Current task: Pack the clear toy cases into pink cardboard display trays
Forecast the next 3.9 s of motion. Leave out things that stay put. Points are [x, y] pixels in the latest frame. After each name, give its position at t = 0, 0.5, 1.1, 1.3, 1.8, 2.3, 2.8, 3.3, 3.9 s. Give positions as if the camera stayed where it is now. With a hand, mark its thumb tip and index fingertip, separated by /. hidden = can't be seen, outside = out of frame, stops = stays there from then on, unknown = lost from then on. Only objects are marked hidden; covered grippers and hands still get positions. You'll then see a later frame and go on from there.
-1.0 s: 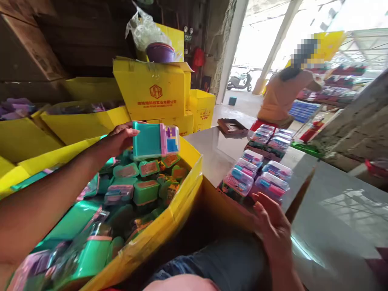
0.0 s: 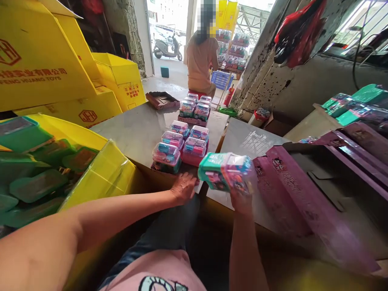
green toy case with clear lid: [194, 184] [196, 164] [190, 164] [188, 163] [189, 162] [181, 162] [182, 162] [187, 161] [187, 161]
left hand: [194, 189]/[197, 183] [188, 189]/[195, 184] [176, 161]/[176, 145] [174, 160]/[173, 145] [173, 161]/[173, 146] [181, 162]/[177, 144] [175, 163]/[178, 145] [175, 137]/[172, 128] [178, 142]/[178, 134]

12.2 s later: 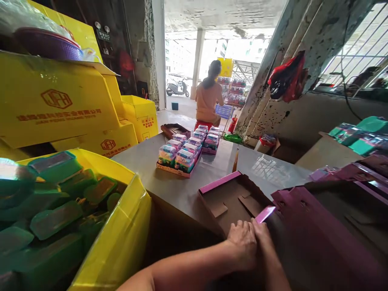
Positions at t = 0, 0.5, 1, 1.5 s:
pink cardboard display tray: [235, 206] [233, 206] [231, 208] [235, 217]
left hand: [255, 251]/[252, 226] [226, 225]/[223, 226] [231, 231]/[223, 227] [224, 191]/[219, 188]
right hand: [252, 217]/[249, 225] [232, 220]/[238, 226] [244, 224]/[247, 229] [256, 228]/[251, 229]

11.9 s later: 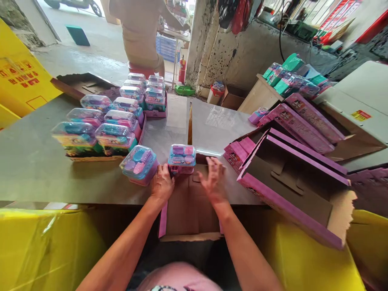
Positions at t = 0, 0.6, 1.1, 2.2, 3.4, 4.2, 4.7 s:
pink cardboard display tray: [191, 200] [192, 195] [191, 201] [180, 198] stops
purple toy case with blue rim: [182, 159] [182, 159] [182, 159] [182, 159] [181, 161] [177, 161] [172, 158]
purple toy case with blue rim: [139, 165] [143, 164] [204, 188] [217, 213] [225, 162] [210, 162] hidden
left hand: [174, 176]/[170, 170] [148, 169]/[130, 153] [202, 207]/[202, 168] [220, 226]/[224, 187] [190, 161]/[197, 149] [182, 163]/[190, 147] [173, 162]/[173, 136]
right hand: [198, 171]/[207, 157] [218, 175]/[218, 174] [218, 174]/[216, 174] [223, 229]/[215, 198] [223, 175]/[232, 161] [209, 174]/[213, 162] unknown

